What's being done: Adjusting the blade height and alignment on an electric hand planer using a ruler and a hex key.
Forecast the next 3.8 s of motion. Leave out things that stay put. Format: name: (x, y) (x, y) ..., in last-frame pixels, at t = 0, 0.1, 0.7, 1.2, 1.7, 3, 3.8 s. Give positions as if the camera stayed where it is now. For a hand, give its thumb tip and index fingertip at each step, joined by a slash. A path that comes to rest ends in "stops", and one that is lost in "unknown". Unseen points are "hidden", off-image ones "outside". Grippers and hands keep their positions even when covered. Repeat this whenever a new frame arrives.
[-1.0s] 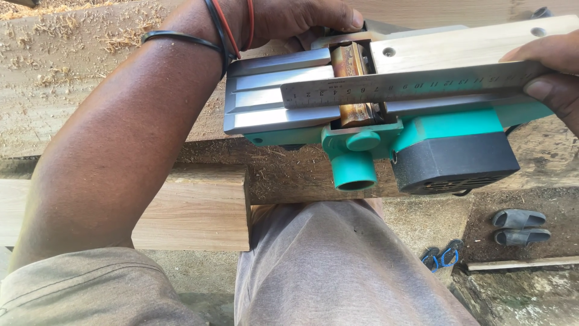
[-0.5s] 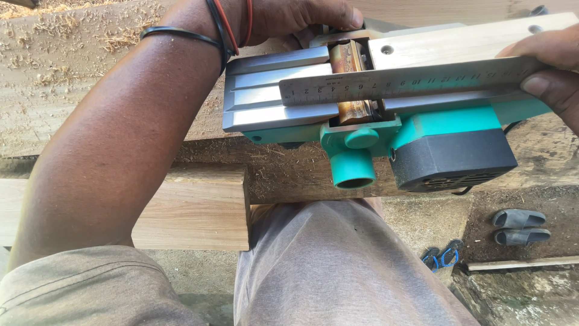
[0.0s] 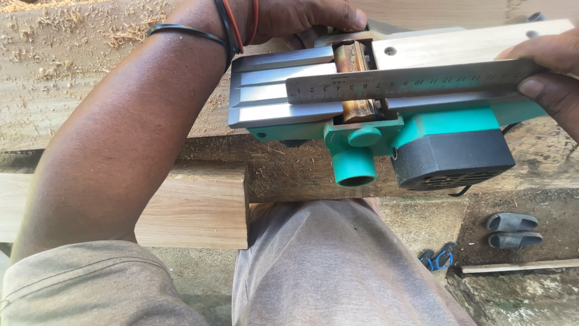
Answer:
left hand: (359, 27)/(352, 39) (360, 27)/(352, 37) (357, 23)/(340, 43) stops

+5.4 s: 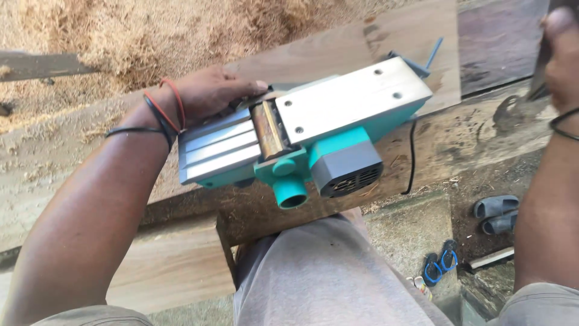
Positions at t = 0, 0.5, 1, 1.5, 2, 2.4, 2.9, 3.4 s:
teal electric hand planer: (308, 136) (310, 140) (315, 144) (308, 145) (300, 143) (298, 141) (292, 139) (290, 137)
steel try square ruler: (548, 50) (475, 31) stops
T-handle socket wrench: (422, 67) (422, 67) (430, 29) (284, 85) (279, 82) (273, 79) (260, 73) (261, 77)
left hand: (264, 88)/(251, 107) (271, 91)/(262, 113) (272, 99)/(269, 124) (271, 103)/(269, 128) (269, 102)/(273, 123) (266, 101)/(272, 119) (267, 91)/(266, 121) (265, 89)/(265, 119)
right hand: (549, 53)/(548, 44) (438, 86)/(431, 69) (449, 34)/(456, 24) (327, 84)/(286, 76) (325, 87)/(286, 84) (317, 93)/(265, 85) (284, 100)/(260, 76) (280, 102)/(262, 77)

